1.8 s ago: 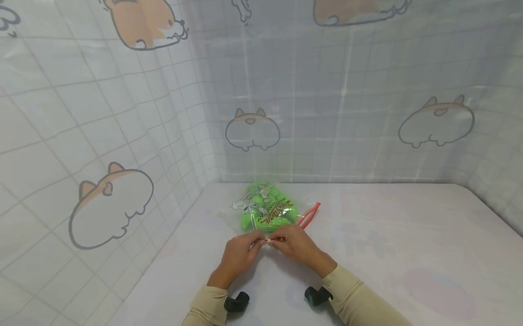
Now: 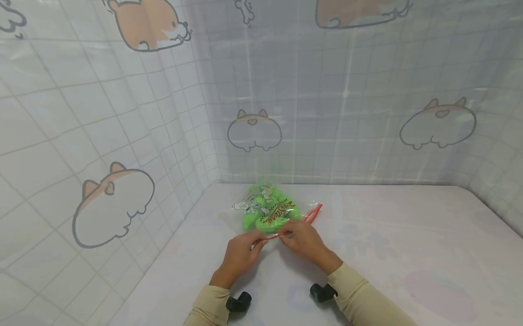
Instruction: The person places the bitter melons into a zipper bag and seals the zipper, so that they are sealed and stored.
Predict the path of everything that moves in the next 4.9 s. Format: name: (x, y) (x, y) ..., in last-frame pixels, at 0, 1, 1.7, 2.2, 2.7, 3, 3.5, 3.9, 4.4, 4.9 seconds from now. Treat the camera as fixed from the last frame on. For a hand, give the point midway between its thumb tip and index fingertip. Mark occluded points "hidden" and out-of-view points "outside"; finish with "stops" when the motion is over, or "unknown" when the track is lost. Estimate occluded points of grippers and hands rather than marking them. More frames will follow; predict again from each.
right hand: (269, 238) (271, 236) (288, 226) (293, 223) (293, 224) (294, 224) (297, 222) (298, 220) (300, 219) (305, 217)

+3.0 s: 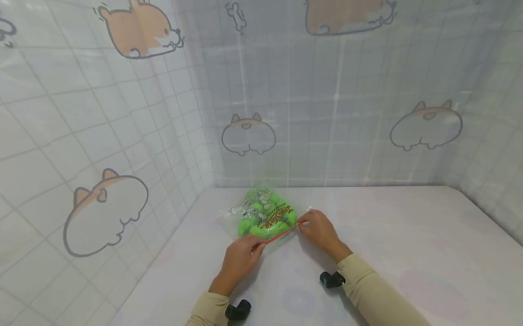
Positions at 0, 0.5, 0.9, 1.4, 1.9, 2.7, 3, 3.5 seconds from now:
right hand: (289, 226) (292, 225) (293, 223) (295, 222) (300, 219) (307, 217) (308, 216) unknown

